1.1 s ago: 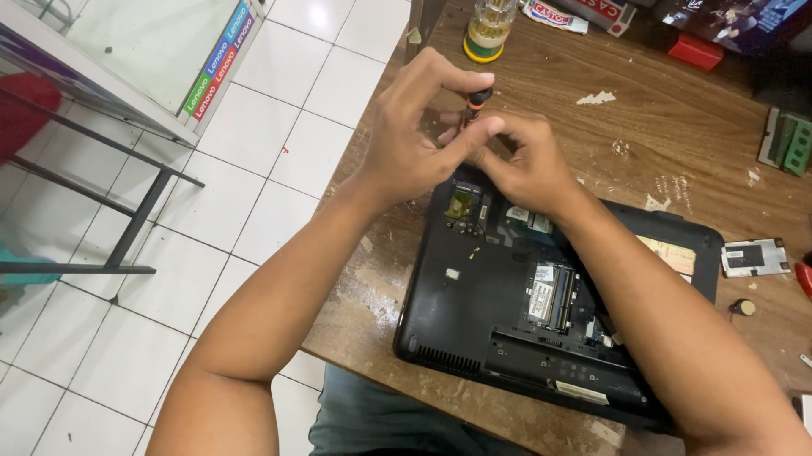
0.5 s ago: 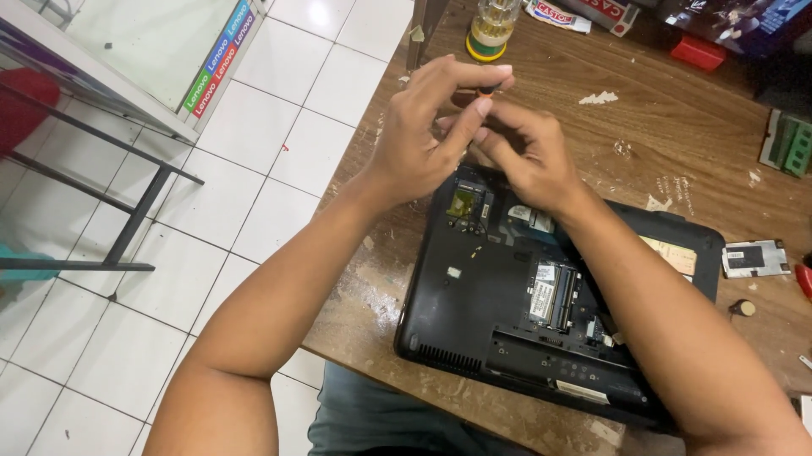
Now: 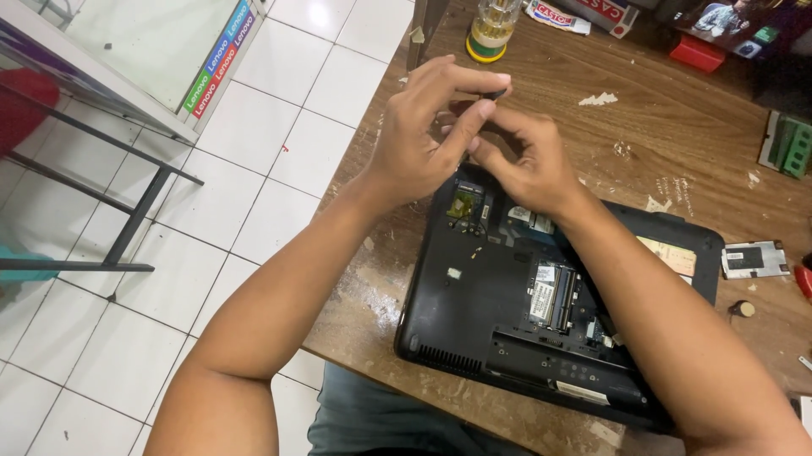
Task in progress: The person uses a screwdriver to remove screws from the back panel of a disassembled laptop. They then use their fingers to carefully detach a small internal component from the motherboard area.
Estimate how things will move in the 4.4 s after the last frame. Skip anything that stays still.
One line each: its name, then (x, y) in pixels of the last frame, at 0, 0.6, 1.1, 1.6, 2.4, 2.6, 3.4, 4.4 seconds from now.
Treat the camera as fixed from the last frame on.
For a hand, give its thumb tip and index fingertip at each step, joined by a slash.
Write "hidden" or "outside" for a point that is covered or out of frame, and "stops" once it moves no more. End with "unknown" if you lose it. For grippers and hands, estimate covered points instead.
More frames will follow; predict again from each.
left hand: (492, 103)/(501, 87) (506, 119)/(489, 97) (507, 120)/(487, 100) (503, 115)/(496, 91) (499, 108)/(491, 94) (496, 109)/(501, 89) (496, 108)/(506, 91) (493, 101)/(505, 86)
right hand: (464, 140)/(451, 114) (465, 138)/(467, 123) (465, 134)/(468, 133) (470, 130)/(457, 132) (463, 134)/(459, 131) (470, 133)/(454, 125) (473, 132)/(450, 127) (467, 133)/(450, 118)

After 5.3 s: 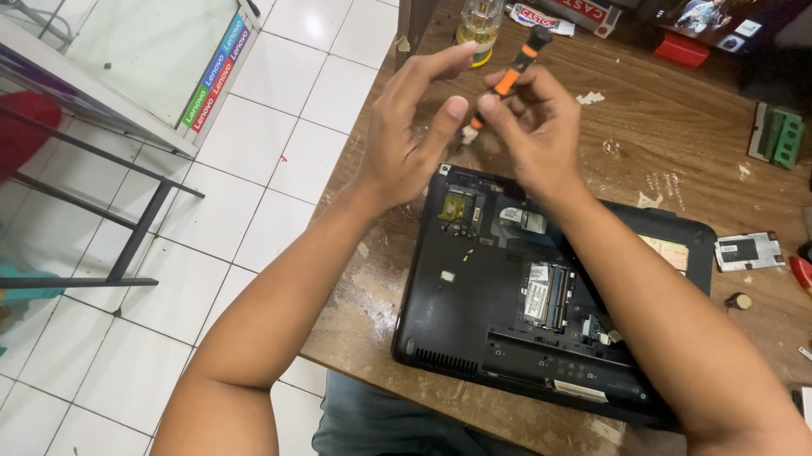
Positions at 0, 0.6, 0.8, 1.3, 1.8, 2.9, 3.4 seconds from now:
orange and black screwdriver: (505, 84) (546, 72) (546, 71) (526, 79) (521, 83) (722, 104) (506, 284)
left hand: (463, 102)/(472, 52) (481, 133)/(467, 139) (474, 121)/(471, 124) (472, 118)/(485, 93) (484, 129)/(487, 117) (448, 221)/(501, 208) (489, 188)/(468, 189)
right hand: (479, 101)/(487, 86) (531, 60)/(547, 71) (532, 59)/(544, 66) (504, 77)/(520, 76) (503, 80)/(520, 76) (713, 88)/(741, 61) (487, 292)/(496, 267)

